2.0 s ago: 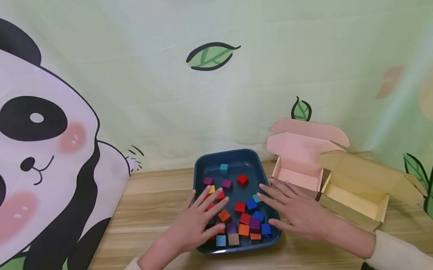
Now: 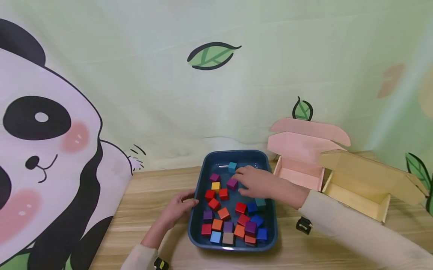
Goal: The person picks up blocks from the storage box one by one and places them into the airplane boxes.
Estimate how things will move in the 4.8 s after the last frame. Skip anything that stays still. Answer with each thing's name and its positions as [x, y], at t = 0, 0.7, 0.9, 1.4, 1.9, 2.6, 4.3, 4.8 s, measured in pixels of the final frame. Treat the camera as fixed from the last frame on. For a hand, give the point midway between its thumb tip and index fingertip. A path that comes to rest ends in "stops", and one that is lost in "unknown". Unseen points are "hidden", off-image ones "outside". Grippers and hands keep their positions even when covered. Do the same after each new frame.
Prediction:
magenta purple block: [232, 184] [233, 185] [232, 186] hidden hidden [232, 182] [288, 177] [285, 178]
right hand: [232, 181] [224, 180] [226, 182] [226, 182] [226, 181] [229, 178] [280, 174] [277, 178]

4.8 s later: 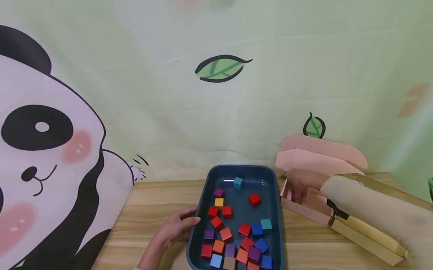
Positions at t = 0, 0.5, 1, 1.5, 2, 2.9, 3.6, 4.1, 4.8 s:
teal block: [238, 182] [238, 182] [238, 182] [237, 185] [237, 185] [241, 185] [277, 180] [308, 191] [304, 199]
right hand: [285, 196] [283, 185] [237, 173] [233, 179] [232, 179] [236, 179] [271, 177] [295, 186] [294, 193]

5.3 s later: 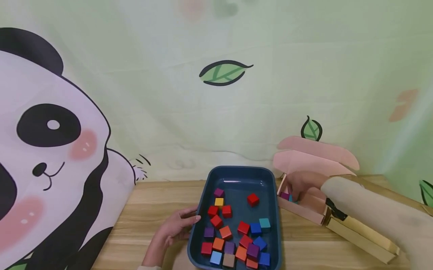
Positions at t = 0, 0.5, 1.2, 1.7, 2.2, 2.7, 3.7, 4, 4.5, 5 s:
magenta purple block: [219, 194] [219, 194] [219, 194] [219, 194] [219, 194] [220, 193] [231, 187] [241, 185] [274, 179] [299, 193]
right hand: [284, 195] [282, 196] [255, 175] [222, 181] [212, 188] [214, 190] [225, 181] [236, 184] [266, 178] [285, 186]

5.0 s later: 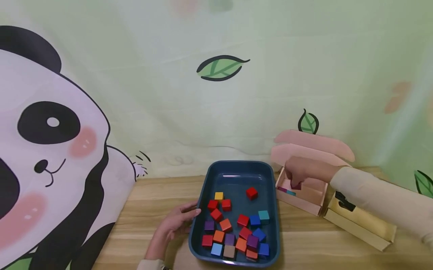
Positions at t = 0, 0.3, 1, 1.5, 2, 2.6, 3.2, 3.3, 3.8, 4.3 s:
magenta purple block: [296, 185] [301, 190] [301, 195] stops
dark purple block: [252, 241] [252, 241] [252, 241] [252, 241] [252, 241] [252, 241] [253, 246] [253, 245] [253, 237] [257, 213]
right hand: [283, 180] [288, 187] [289, 191] [291, 194] unknown

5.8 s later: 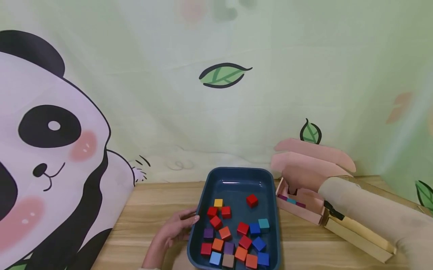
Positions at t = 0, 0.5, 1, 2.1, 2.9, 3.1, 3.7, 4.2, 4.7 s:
red-orange block: [252, 261] [252, 261] [252, 261] [252, 261] [251, 263] [250, 264] [250, 254] [256, 224] [270, 193]

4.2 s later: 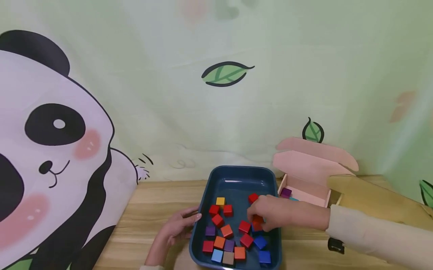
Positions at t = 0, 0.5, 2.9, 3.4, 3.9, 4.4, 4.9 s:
red-orange block: [258, 222] [272, 192] hidden [287, 184] stops
right hand: [251, 218] [265, 190] unknown

